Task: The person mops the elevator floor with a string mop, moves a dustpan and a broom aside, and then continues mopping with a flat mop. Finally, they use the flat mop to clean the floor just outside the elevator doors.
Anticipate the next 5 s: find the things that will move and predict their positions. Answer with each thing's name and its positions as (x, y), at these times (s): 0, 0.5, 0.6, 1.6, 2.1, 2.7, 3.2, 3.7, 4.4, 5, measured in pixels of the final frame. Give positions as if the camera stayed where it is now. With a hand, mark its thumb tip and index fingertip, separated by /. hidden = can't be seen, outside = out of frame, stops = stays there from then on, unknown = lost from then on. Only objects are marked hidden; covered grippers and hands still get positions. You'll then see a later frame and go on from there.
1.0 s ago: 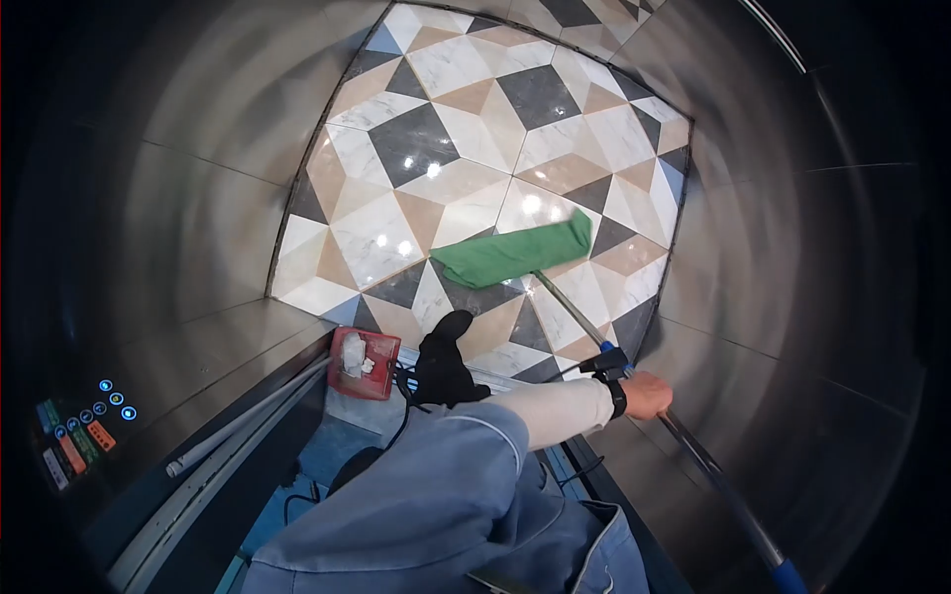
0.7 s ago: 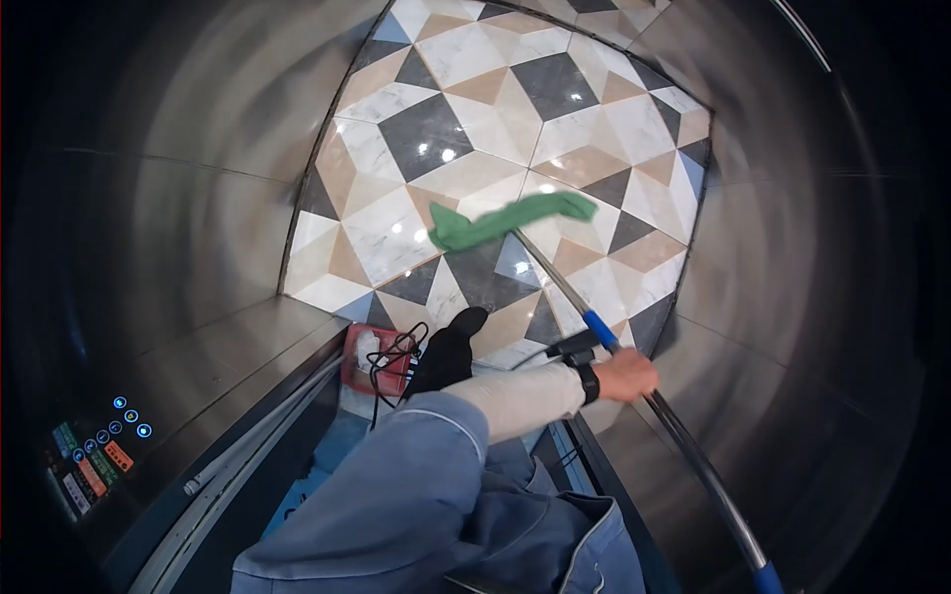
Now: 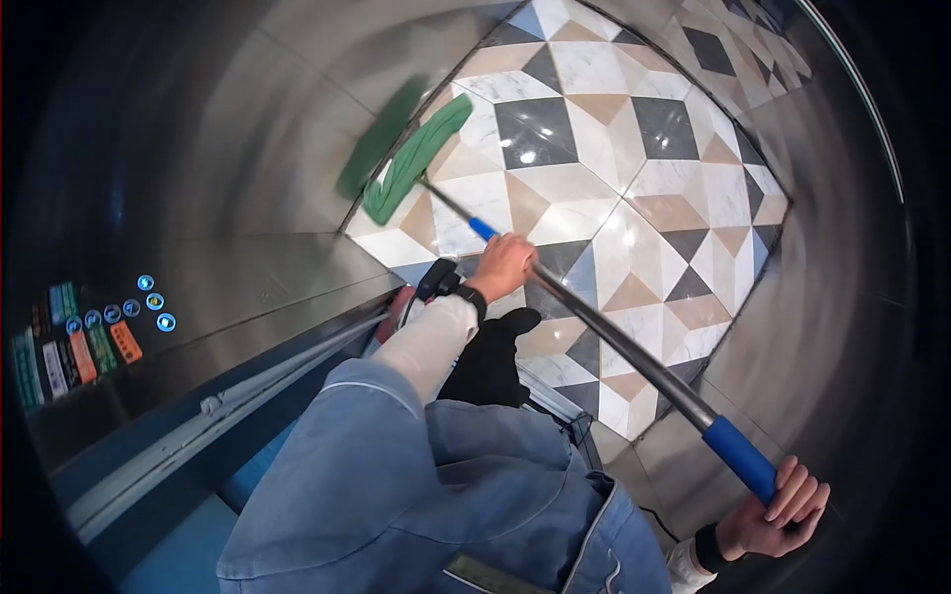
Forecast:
flat mop with green cloth and blue grips: (483, 230) (497, 352) (524, 372) (577, 368) (591, 410) (489, 556) (539, 546) (658, 462) (633, 532) (465, 570)
left hand: (527, 264)/(530, 263) (553, 347)/(558, 346) (577, 369)/(583, 368) (577, 350)/(584, 343) (574, 405)/(586, 405) (465, 578)/(470, 578) (501, 571)/(507, 570) (614, 403)/(636, 398) (593, 538)/(598, 538) (443, 572)/(445, 572)
right hand: (819, 506)/(797, 519) outside unknown

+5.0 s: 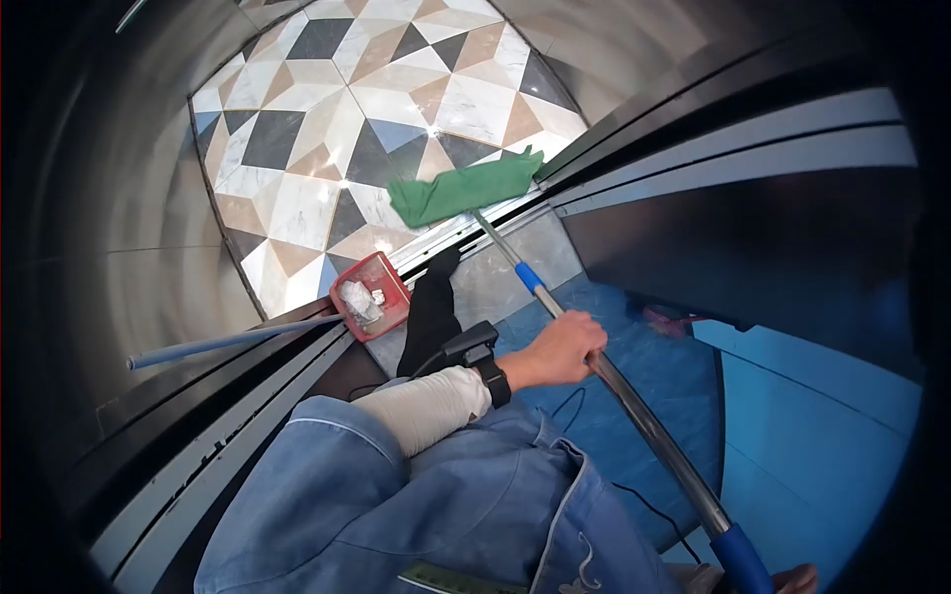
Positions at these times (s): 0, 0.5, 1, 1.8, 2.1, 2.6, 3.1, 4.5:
flat mop with green cloth and blue grips: (528, 276) (464, 270) (252, 226) (375, 152) (487, 183) (600, 297) hidden (606, 378)
left hand: (592, 356)/(588, 350) (547, 343)/(534, 342) (355, 234)/(345, 240) (495, 167)/(494, 159) (589, 216)/(588, 211) (655, 339)/(656, 334) unknown

